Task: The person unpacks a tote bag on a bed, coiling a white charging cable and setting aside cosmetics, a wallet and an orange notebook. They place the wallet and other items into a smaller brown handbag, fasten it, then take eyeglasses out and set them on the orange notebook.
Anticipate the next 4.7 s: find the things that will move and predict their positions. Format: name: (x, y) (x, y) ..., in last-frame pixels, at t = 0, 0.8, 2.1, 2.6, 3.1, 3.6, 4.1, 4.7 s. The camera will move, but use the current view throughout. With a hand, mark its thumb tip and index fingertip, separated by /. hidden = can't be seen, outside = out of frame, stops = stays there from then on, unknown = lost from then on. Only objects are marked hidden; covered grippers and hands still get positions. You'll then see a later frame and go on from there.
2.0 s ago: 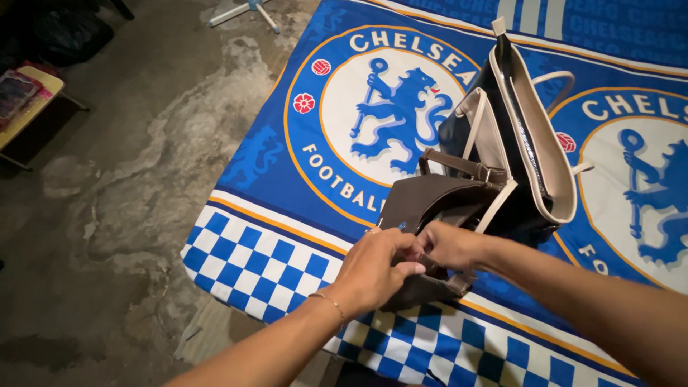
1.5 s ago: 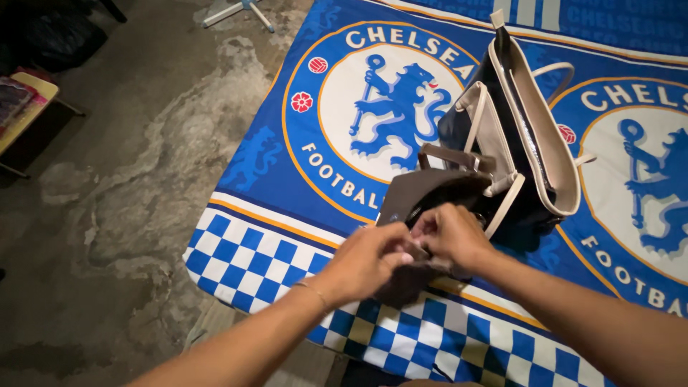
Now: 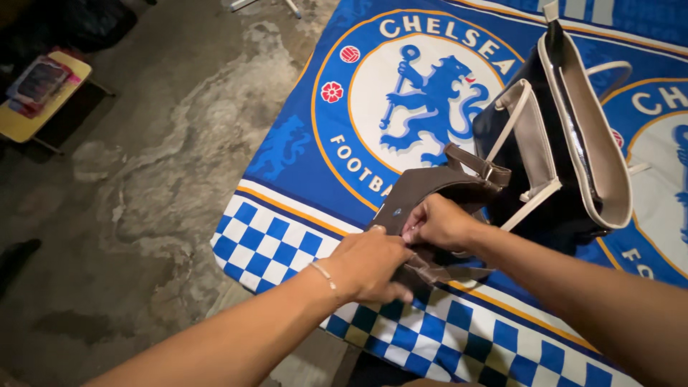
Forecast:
small brown handbag: (428, 215) (426, 223) (419, 212) (436, 219) (434, 217) (434, 212) (442, 231) (444, 240)
left hand: (410, 304)/(418, 265) (423, 274)/(424, 248) (411, 290)/(410, 264) (439, 286)/(445, 256) (432, 290)/(434, 254) (431, 289)/(434, 249) (415, 226)/(421, 219) (429, 232)/(419, 232)
right hand: (407, 239)/(408, 238) (412, 230)/(421, 226) (429, 197)/(431, 198) (454, 181)/(467, 181) (476, 222)/(469, 230) (477, 211)/(471, 208) (437, 219)/(437, 202) (443, 238)/(443, 223)

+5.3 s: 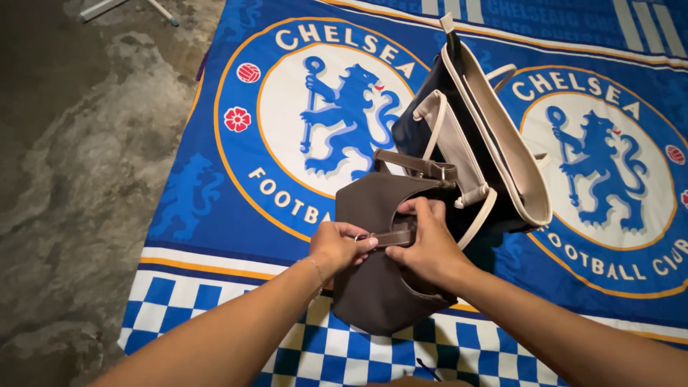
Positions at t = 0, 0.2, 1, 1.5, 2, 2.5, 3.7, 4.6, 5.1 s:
small brown handbag: (389, 249) (380, 242) (375, 222) (350, 193) stops
black tote bag with cream trim: (476, 142) (476, 142) (481, 150) (514, 144) (569, 185) (545, 186) (527, 188) (538, 194) (535, 200)
orange notebook: hidden hidden hidden hidden hidden hidden (533, 198) (517, 191) (590, 154)
left hand: (374, 240)/(369, 242) (366, 233)/(367, 226) (397, 164)/(373, 151) (538, 198)/(492, 155) (539, 224)/(518, 181) (521, 223)/(512, 171) (530, 168)/(526, 147) (529, 179)/(538, 136) (562, 163)/(557, 117)
right hand: (389, 251)/(401, 208) (393, 239)/(380, 205) (497, 160)/(493, 151) (544, 184)/(531, 168) (562, 243)/(560, 207) (534, 232)/(538, 221) (535, 177)/(535, 167) (525, 193)/(537, 180) (634, 147)/(637, 141)

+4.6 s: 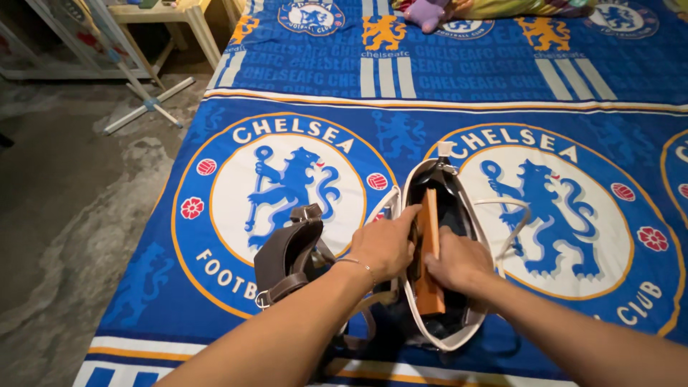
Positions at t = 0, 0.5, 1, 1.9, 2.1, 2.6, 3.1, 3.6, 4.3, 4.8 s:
black tote bag with cream trim: (441, 256) (435, 263) (451, 243) (451, 243) (451, 243) (451, 243) (443, 258) (432, 262) (446, 267) (445, 264)
orange notebook: (429, 254) (452, 217) (611, 218) (582, 292) (572, 295) (567, 297) stops
left hand: (409, 246)/(415, 204) (425, 230)/(419, 187) (582, 232)/(529, 188) (569, 332)/(563, 330) (560, 337)/(557, 329) (581, 277)/(588, 261) (491, 261)/(490, 245) (400, 269)/(405, 244) (413, 260)/(417, 245) (466, 235)/(454, 211)
right hand: (429, 256)/(444, 241) (466, 211)/(478, 203) outside/(664, 228) (642, 321)/(632, 307) (629, 338)/(617, 317) (631, 316)/(623, 300) (550, 247)/(548, 228) (475, 292)/(477, 277) (423, 273)/(429, 268) (498, 228)/(491, 219)

